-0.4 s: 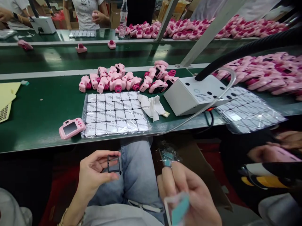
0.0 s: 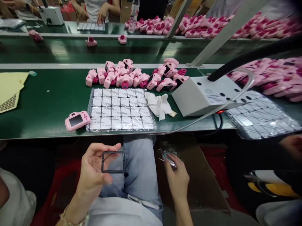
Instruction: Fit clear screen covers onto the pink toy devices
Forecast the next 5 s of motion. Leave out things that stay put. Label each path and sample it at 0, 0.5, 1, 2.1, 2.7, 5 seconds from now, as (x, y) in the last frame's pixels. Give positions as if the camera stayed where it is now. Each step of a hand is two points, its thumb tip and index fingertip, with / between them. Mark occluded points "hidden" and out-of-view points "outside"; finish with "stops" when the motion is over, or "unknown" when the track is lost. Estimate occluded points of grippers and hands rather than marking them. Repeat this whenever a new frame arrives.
pink toy camera: (77, 121) (77, 121) (77, 119) (227, 179) (194, 212) (109, 147)
clear screen cover with black rim: (113, 162) (143, 168) (216, 164) (220, 225) (206, 219) hidden
white wiping cloth: (159, 105) (159, 105) (159, 105) (159, 105) (159, 105) (94, 170)
left hand: (112, 180)/(106, 150) (124, 183)/(103, 149) (82, 125)/(72, 114) (236, 196)/(235, 176) (186, 221)/(200, 190) (102, 157)/(100, 147)
right hand: (163, 155)/(163, 155) (153, 177)/(142, 154) (228, 169)/(214, 160) outside/(213, 215) outside/(203, 206) (101, 155)/(98, 138)

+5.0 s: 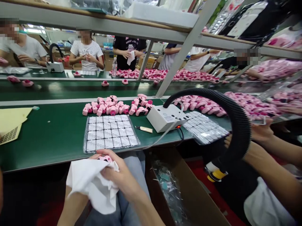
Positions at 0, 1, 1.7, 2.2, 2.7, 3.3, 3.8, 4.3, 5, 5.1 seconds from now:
pink toy camera: (106, 160) (116, 106) hidden hidden hidden hidden hidden hidden hidden hidden
pink toy camera: (87, 109) (87, 109) (83, 104) (122, 160) (121, 194) (117, 205) (109, 220) outside (72, 144) (73, 145)
white wiping cloth: (94, 182) (120, 133) (120, 133) (120, 133) (120, 133) (120, 133) (120, 133) (120, 133) (120, 133) (116, 133)
left hand: (99, 171)/(97, 165) (96, 119)/(92, 105) (88, 109)/(86, 101) (115, 171)/(111, 145) (127, 213)/(115, 176) (122, 222)/(120, 187) outside/(117, 199) outside/(126, 217) (75, 148)/(65, 142) (77, 150)/(67, 143)
right hand: (101, 165)/(97, 154) (118, 109)/(118, 107) (119, 107)/(114, 99) (124, 176)/(127, 147) (130, 204)/(133, 188) (121, 218)/outside outside outside (131, 142)/(133, 148) (119, 136)/(114, 131)

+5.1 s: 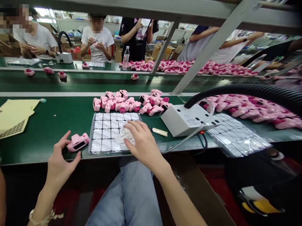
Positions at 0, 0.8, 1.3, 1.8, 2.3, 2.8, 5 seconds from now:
pink toy camera: (78, 143) (78, 143) (78, 143) (78, 143) (78, 143) (78, 143) (109, 186)
clear screen cover with black rim: hidden hidden (122, 117) (121, 115) (126, 131) (143, 177) (220, 202)
white wiping cloth: (125, 135) (157, 124) stops
left hand: (81, 150)/(71, 142) (115, 125)/(118, 118) (115, 122)/(116, 115) (114, 127)/(115, 116) (131, 131)/(127, 121) (145, 179)/(154, 166) (123, 177)/(115, 166)
right hand: (128, 138)/(123, 132) (120, 116)/(121, 118) (134, 109)/(133, 115) (123, 115)/(123, 117) (132, 137)/(126, 138) (145, 174)/(145, 184) (232, 201)/(214, 190)

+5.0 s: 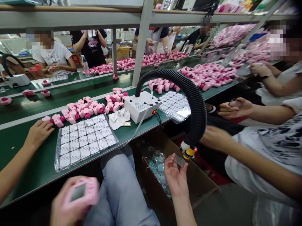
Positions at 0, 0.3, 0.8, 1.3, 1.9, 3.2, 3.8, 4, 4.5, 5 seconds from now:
pink toy camera: (81, 193) (164, 164) (171, 165) (143, 196) (104, 200) (98, 191) (100, 204) (96, 211) (62, 175) (91, 97)
clear screen cover with black rim: (179, 161) (187, 173) (210, 203) (146, 198) (105, 201) (99, 196) (100, 207) (95, 215) (65, 175) hidden
white wiping cloth: (119, 118) (119, 118) (119, 118) (119, 118) (119, 118) (108, 203) (112, 216) (108, 216) (97, 140) (100, 141)
left hand: (94, 179)/(88, 171) (169, 174)/(166, 158) (178, 178)/(171, 156) (150, 212)/(143, 177) (111, 206)/(105, 183) (104, 200)/(98, 173) (104, 213)/(100, 184) (104, 219)/(98, 189) (74, 177)/(65, 160) (65, 121)/(56, 105)
right hand: (184, 157)/(175, 154) (190, 170)/(181, 166) (219, 204)/(203, 190) (145, 207)/(139, 190) (93, 220)/(96, 195) (91, 189)/(96, 170) (93, 193)/(98, 193) (90, 198)/(97, 198) (80, 157)/(72, 143) (92, 103)/(90, 94)

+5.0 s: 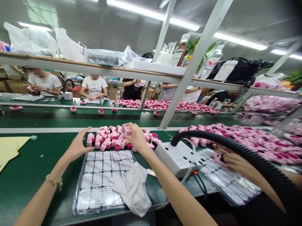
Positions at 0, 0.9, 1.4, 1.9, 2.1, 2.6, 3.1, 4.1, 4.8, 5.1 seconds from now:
pink toy camera: (90, 139) (117, 196) outside outside outside outside outside (61, 188) stops
left hand: (95, 146)/(93, 127) (116, 215)/(104, 171) outside outside outside outside outside/(54, 224) (107, 165)/(113, 158) (111, 162)/(110, 160) (112, 162)/(111, 161)
right hand: (124, 136)/(124, 126) (106, 216)/(113, 186) outside outside outside outside outside (129, 160)/(125, 157) (112, 155)/(117, 156) (110, 156)/(115, 156)

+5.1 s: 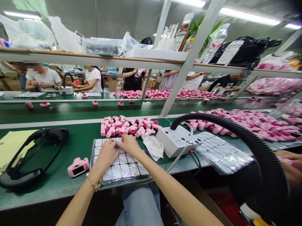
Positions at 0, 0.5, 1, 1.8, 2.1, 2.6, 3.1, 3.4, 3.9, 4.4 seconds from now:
pink toy camera: (78, 168) (78, 168) (78, 168) (78, 168) (78, 168) (78, 168) (78, 168) (78, 168) (78, 166) (142, 220)
clear screen cover with black rim: hidden hidden (130, 136) (123, 197) (140, 216) (131, 220) outside outside outside outside
teal backing film: hidden hidden (130, 136) (135, 174) (141, 216) outside hidden hidden hidden hidden
left hand: (119, 148)/(117, 147) (117, 145)/(116, 145) (119, 145)/(117, 144) (124, 194)/(129, 180) (142, 224)/(142, 197) outside/(126, 202) outside/(135, 224) outside/(117, 207) (82, 168)/(81, 153) outside/(157, 213)
right hand: (116, 142)/(121, 143) (129, 137)/(131, 141) (128, 131)/(130, 134) (129, 196)/(130, 200) (143, 204)/(143, 221) outside outside/(136, 218) outside/(156, 214) outside/(220, 223) outside/(218, 220)

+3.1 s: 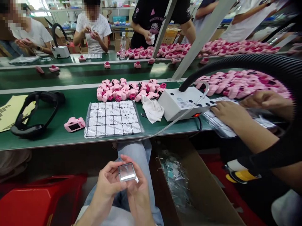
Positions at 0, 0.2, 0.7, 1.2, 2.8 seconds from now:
pink toy camera: (75, 124) (75, 124) (76, 124) (128, 162) (127, 191)
clear screen cover with black rim: (127, 172) (142, 168) (208, 180) (205, 174) (126, 192)
left hand: (128, 183)/(122, 164) (117, 173)/(108, 153) (79, 125)/(78, 114) (145, 182)/(142, 159) (128, 216)/(131, 178)
right hand: (128, 183)/(124, 160) (148, 172)/(143, 160) (219, 175)/(203, 170) (218, 175)/(201, 168) (118, 201)/(124, 184)

